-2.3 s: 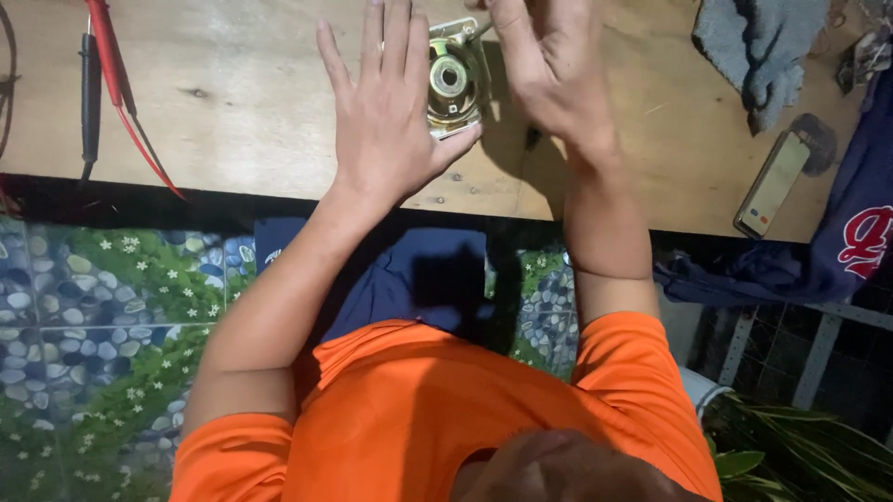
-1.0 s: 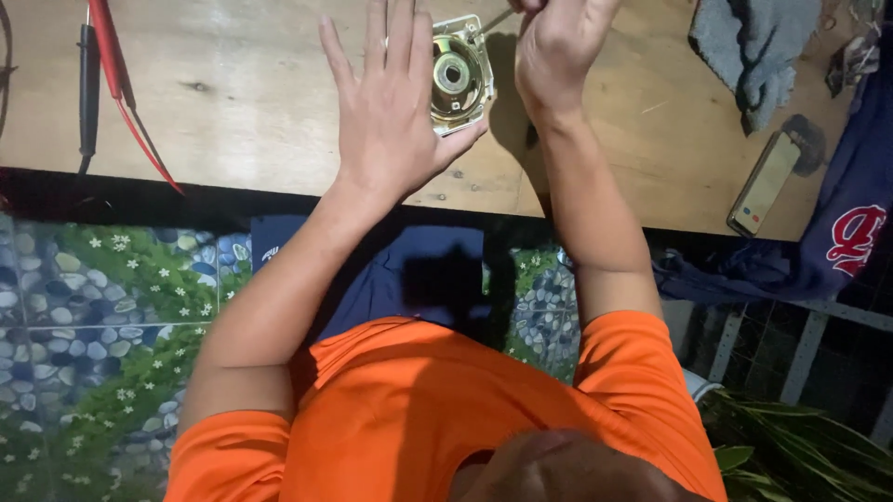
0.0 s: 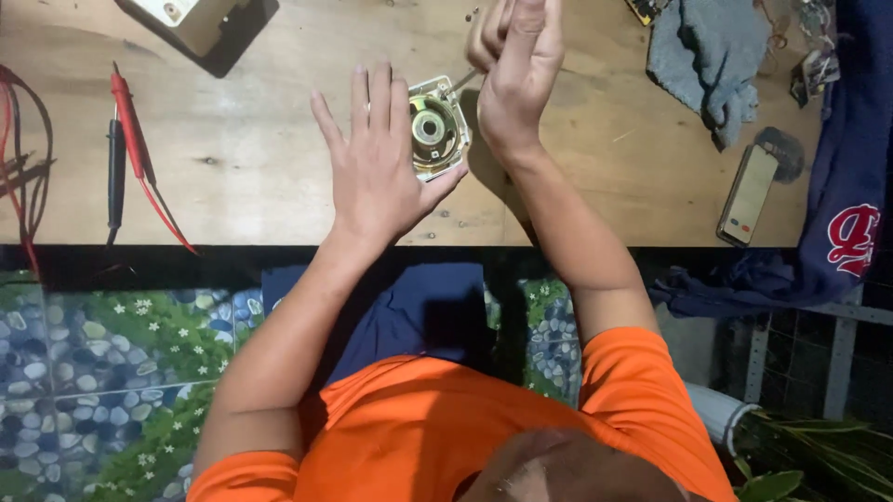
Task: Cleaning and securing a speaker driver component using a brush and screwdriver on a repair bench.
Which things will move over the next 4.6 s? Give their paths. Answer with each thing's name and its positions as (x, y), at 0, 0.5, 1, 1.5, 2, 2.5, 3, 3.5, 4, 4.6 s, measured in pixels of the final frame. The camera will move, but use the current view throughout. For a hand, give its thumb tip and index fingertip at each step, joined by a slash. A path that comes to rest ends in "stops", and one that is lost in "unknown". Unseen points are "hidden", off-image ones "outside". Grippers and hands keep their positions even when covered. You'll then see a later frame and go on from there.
right hand: outside/(511, 38) outside/(512, 56) outside/(498, 55) outside/(488, 65) outside/(482, 63) outside/(482, 57) outside/(481, 38) outside/(492, 44) outside/(494, 75) (488, 8)/(485, 83)

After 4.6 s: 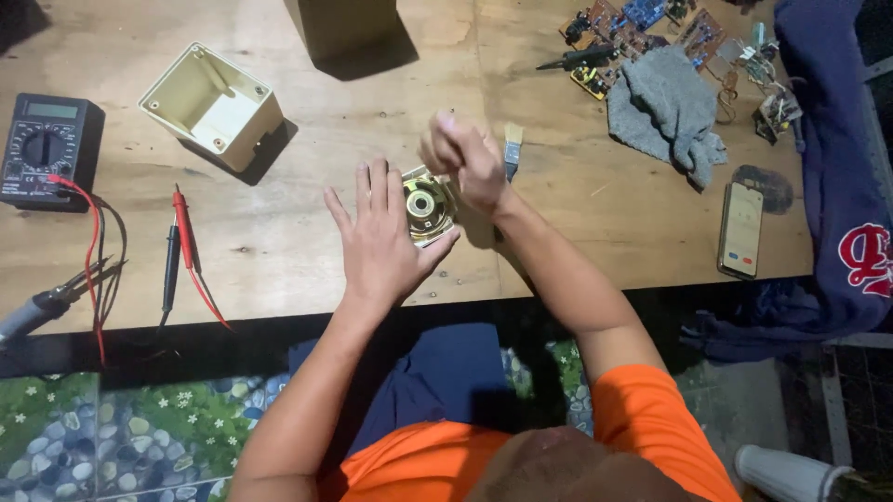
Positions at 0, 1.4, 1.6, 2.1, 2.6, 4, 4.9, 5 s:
screwdriver: hidden (451, 161) (452, 157) (456, 148) (459, 139) (456, 139) (466, 138) (468, 137)
right hand: (448, 115)/(456, 167) (488, 86)/(461, 132) (446, 117)/(461, 169) (449, 105)/(447, 156) (435, 131)/(457, 127) (443, 149)/(439, 101) (446, 129)/(455, 90) (452, 128)/(456, 83)

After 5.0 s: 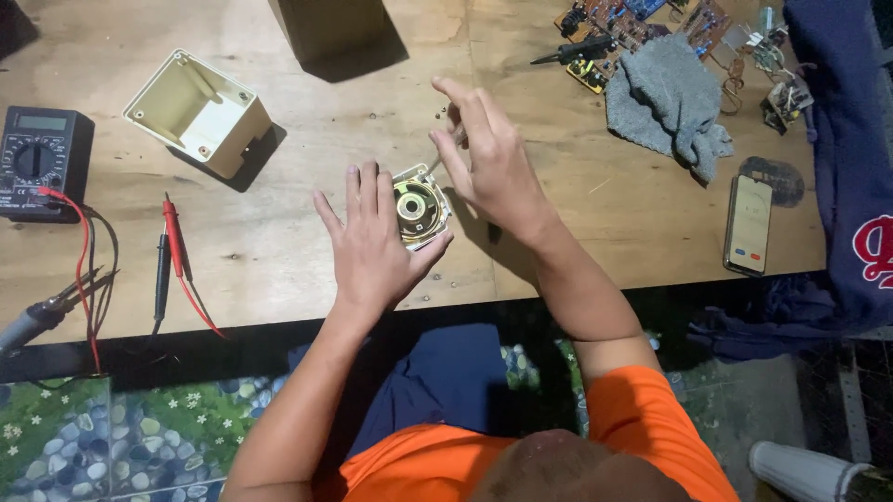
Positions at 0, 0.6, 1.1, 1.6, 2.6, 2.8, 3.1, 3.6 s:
screwdriver: (452, 138) (449, 141) (448, 144) (447, 133) (431, 198) hidden hidden hidden
right hand: (436, 129)/(437, 83) (432, 147)/(429, 105) (427, 152)/(435, 119) (434, 141)/(432, 104) (404, 212)/(409, 199) (406, 233)/(407, 192) (404, 228)/(413, 198) (416, 222)/(409, 195)

